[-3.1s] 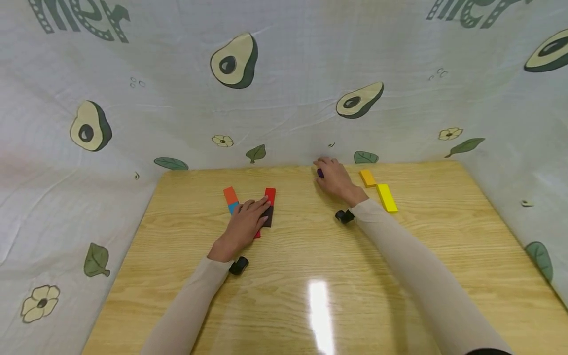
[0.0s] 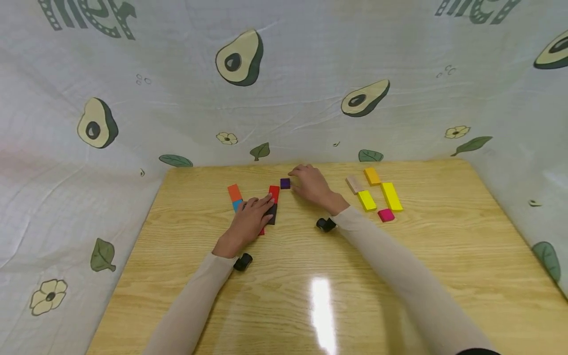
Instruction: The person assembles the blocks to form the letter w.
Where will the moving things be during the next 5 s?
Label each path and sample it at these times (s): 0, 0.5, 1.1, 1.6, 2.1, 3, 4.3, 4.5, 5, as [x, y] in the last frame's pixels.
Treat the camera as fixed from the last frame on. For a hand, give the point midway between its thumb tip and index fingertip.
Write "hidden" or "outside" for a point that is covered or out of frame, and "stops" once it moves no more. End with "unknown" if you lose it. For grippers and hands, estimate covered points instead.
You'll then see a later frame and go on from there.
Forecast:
plain tan wooden block: [354, 183] hidden hidden [354, 185] [354, 186] [313, 191] [296, 194] stops
right hand: [292, 181] [322, 186] [352, 183] [357, 184] [356, 185] [315, 191] [297, 195] [297, 196] [311, 197]

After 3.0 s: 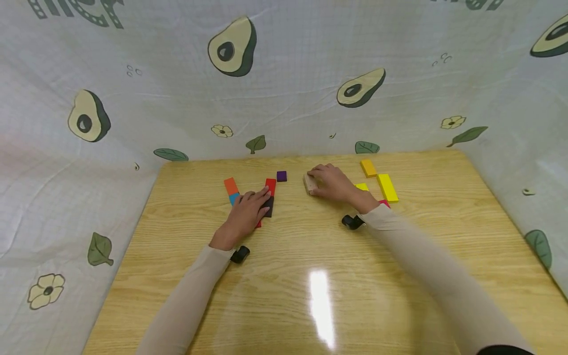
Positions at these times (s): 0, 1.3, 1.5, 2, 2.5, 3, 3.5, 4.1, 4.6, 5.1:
plain tan wooden block: [310, 183] [292, 187] stops
short yellow block: [362, 187] [362, 187] [362, 187] [362, 187] [362, 187] [364, 192] [356, 194] [321, 207] [305, 211] [301, 209]
right hand: [311, 183] [293, 188] [293, 188] [307, 189] [352, 193] [365, 195] [359, 195] [324, 209] [307, 213] [302, 212]

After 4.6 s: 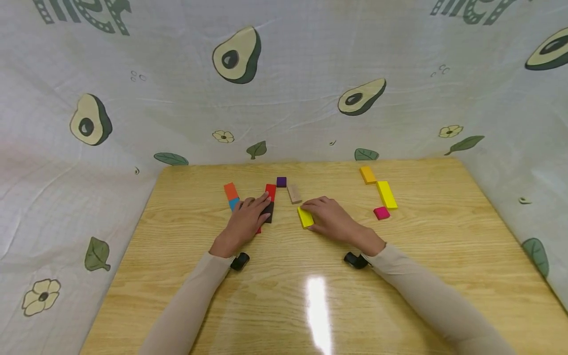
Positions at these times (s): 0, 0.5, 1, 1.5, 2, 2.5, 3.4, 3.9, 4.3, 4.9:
small pink square block: [382, 213] [382, 213] [382, 213] [382, 213] [382, 213] [381, 214] [380, 214] [354, 221] [328, 223] [316, 226]
left hand: [271, 209] [271, 209] [271, 209] [270, 210] [271, 209] [294, 209] [303, 208] stops
right hand: [307, 219] [302, 218] [300, 215] [300, 215] [324, 215] [368, 216] [382, 218] [357, 222] [329, 226] [316, 228]

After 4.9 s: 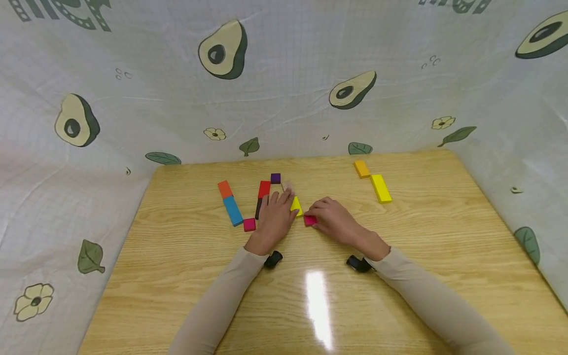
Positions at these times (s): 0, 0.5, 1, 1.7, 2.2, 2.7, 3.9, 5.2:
golden orange block: [362, 169] [362, 169] [362, 169] [362, 169] [362, 169] [362, 169] [347, 177] [320, 204]

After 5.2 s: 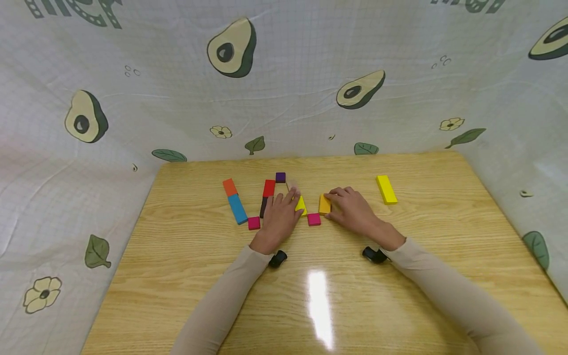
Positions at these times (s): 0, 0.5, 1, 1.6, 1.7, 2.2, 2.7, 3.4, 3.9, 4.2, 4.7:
golden orange block: [325, 204] [325, 204] [328, 202] [335, 196] [334, 196] [334, 196] [334, 196] [334, 196] [334, 196] [336, 192] [339, 184]
long yellow block: [387, 189] [387, 189] [387, 189] [387, 189] [387, 189] [385, 190] [378, 195] [347, 220] [337, 225] [334, 220] [331, 207]
right hand: [328, 206] [328, 207] [332, 205] [341, 197] [347, 194] [384, 192] [381, 197] [348, 221] [338, 227] [335, 222] [331, 209]

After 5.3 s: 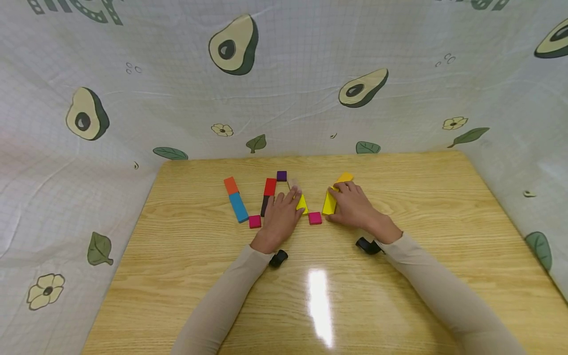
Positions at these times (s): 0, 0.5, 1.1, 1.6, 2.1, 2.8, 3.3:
right hand: [331, 204] [329, 204] [346, 185] [347, 183] [346, 183] [345, 180] [341, 180]

